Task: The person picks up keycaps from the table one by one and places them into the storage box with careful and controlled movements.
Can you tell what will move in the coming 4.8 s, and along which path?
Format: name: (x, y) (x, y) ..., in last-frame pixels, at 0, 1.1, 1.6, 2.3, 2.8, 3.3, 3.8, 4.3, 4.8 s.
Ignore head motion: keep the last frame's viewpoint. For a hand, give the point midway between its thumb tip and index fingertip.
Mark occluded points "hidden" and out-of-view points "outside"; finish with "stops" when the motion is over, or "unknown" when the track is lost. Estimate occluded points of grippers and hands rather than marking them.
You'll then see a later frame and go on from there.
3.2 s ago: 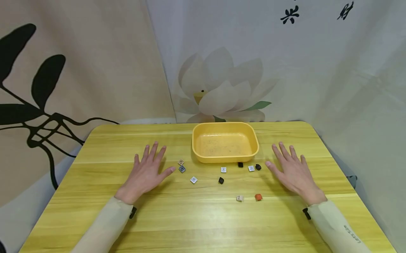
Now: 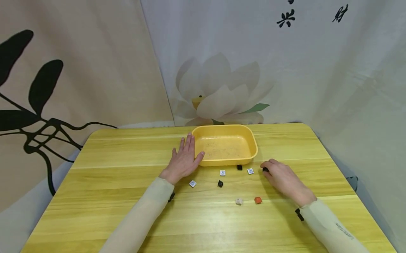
black keycap: (265, 169) (244, 144) (229, 143) (224, 153) stops
right hand: (258, 170) (237, 145) (222, 145) (226, 142) (238, 158) (241, 177) (243, 196) (246, 205) (249, 205)

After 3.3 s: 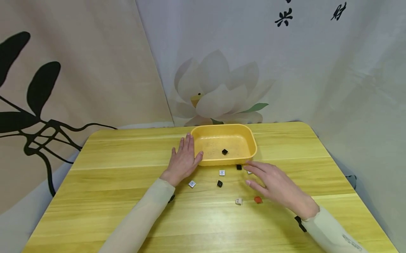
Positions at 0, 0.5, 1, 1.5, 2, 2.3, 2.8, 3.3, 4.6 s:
orange keycap: (258, 200) (258, 200) (258, 200) (258, 201) (258, 194) (259, 181) (257, 160) (246, 146) (232, 142)
right hand: (241, 174) (244, 193) (246, 202) (250, 202) (250, 194) (251, 183) (250, 162) (238, 147) (226, 143)

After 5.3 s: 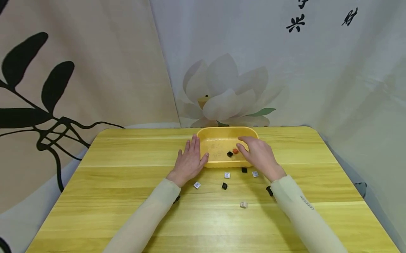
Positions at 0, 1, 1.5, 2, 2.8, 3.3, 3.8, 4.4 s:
translucent pinkish keycap: (244, 205) (244, 205) (244, 205) hidden hidden hidden (240, 186) (238, 164)
right hand: (234, 142) (231, 181) (230, 198) (232, 207) (235, 208) (235, 204) (234, 187) (231, 165)

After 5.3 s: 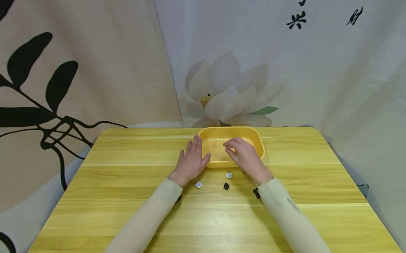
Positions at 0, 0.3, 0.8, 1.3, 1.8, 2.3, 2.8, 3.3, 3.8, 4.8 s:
translucent pinkish keycap: (227, 148) (225, 146) (223, 146) (219, 150) stops
right hand: (221, 148) (219, 146) (217, 147) (227, 143) (243, 155) (250, 168) (250, 178) (249, 178) (252, 182) (252, 170)

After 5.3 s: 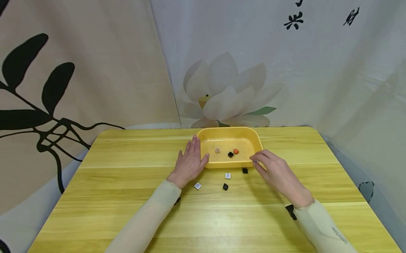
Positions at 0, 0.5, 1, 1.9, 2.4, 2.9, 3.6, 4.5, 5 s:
white keycap: (255, 160) (250, 152) (246, 148) (230, 143) (227, 144) (226, 149) stops
right hand: (248, 162) (243, 155) (238, 151) (223, 145) (220, 145) (220, 145) (235, 146) (237, 176) (237, 182)

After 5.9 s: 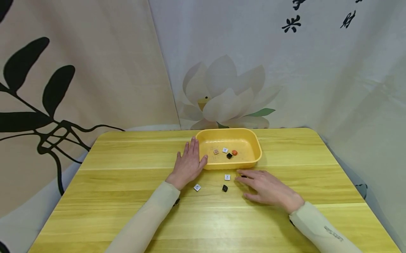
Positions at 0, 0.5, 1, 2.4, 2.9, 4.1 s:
black keycap: (244, 176) (246, 181) (248, 186) (249, 154) (245, 145) (240, 145)
right hand: (236, 186) (240, 187) (242, 188) (242, 155) (239, 145) (235, 147)

